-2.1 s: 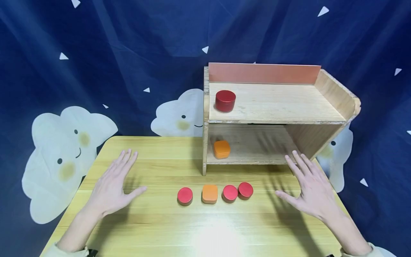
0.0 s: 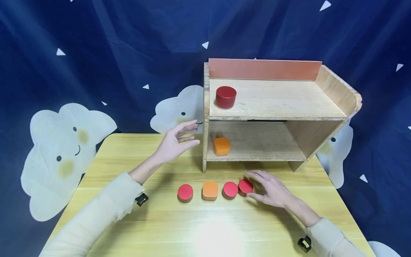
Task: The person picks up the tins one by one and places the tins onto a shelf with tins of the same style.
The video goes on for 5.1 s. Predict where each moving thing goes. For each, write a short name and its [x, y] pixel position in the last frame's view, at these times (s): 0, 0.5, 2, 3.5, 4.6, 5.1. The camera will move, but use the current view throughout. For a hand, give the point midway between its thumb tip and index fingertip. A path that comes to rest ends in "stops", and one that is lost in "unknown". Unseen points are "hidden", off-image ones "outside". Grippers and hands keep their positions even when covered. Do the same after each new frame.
round red tin: [246, 187] [246, 187] [251, 189] [258, 178] [267, 140] [265, 121]
right hand: [246, 185] [244, 187] [249, 191] [255, 179] [265, 140] [262, 121]

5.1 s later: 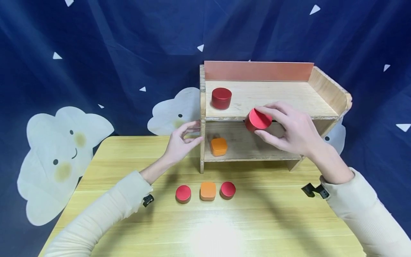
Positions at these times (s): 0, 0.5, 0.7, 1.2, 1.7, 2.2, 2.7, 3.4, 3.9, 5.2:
round red tin: [259, 120] [250, 108] [248, 106] [247, 103] [245, 101] stops
right hand: [256, 121] [248, 108] [246, 106] [244, 102] [242, 100] [242, 98] [247, 99] [255, 114] [252, 134] [234, 180]

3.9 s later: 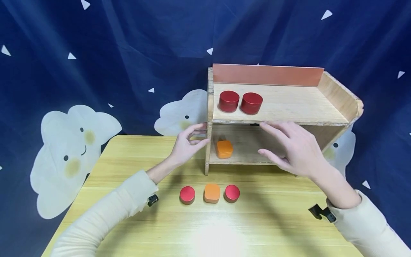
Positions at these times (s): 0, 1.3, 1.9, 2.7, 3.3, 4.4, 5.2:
round red tin: [232, 193] [232, 193] [232, 193] [232, 193] [231, 194] [238, 199] [249, 186]
right hand: [259, 137] [239, 183] [233, 194] [231, 194] [228, 194] [236, 201] [245, 188]

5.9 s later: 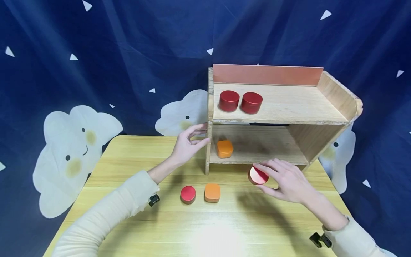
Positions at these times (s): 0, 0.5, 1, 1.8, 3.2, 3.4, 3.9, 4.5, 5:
round red tin: [258, 176] [264, 169] [271, 156] [282, 131] [279, 110] [278, 109] [276, 106] stops
right hand: [255, 176] [261, 169] [268, 156] [279, 131] [277, 107] [276, 106] [274, 103] stops

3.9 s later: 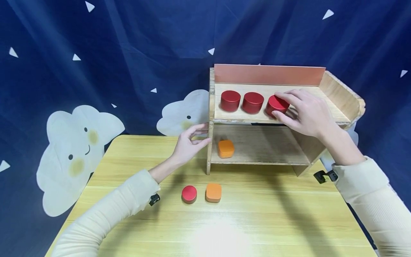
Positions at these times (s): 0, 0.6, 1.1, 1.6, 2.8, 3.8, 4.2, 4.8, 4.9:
right hand: [275, 103] [276, 101] [275, 100] [279, 107] [261, 154] [233, 178] [223, 183] [215, 189] [215, 190]

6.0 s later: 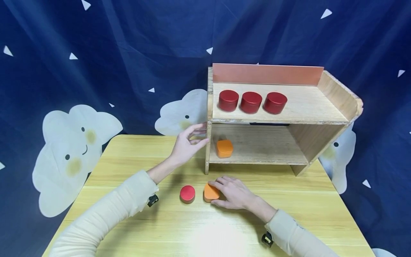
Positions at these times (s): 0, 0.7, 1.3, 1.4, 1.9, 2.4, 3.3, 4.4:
square orange tin: [212, 192] [215, 193] [223, 194] [224, 194] [234, 190] [240, 183] [249, 164] [247, 155]
right hand: [209, 194] [212, 193] [220, 195] [222, 194] [233, 192] [239, 184] [247, 164] [246, 156]

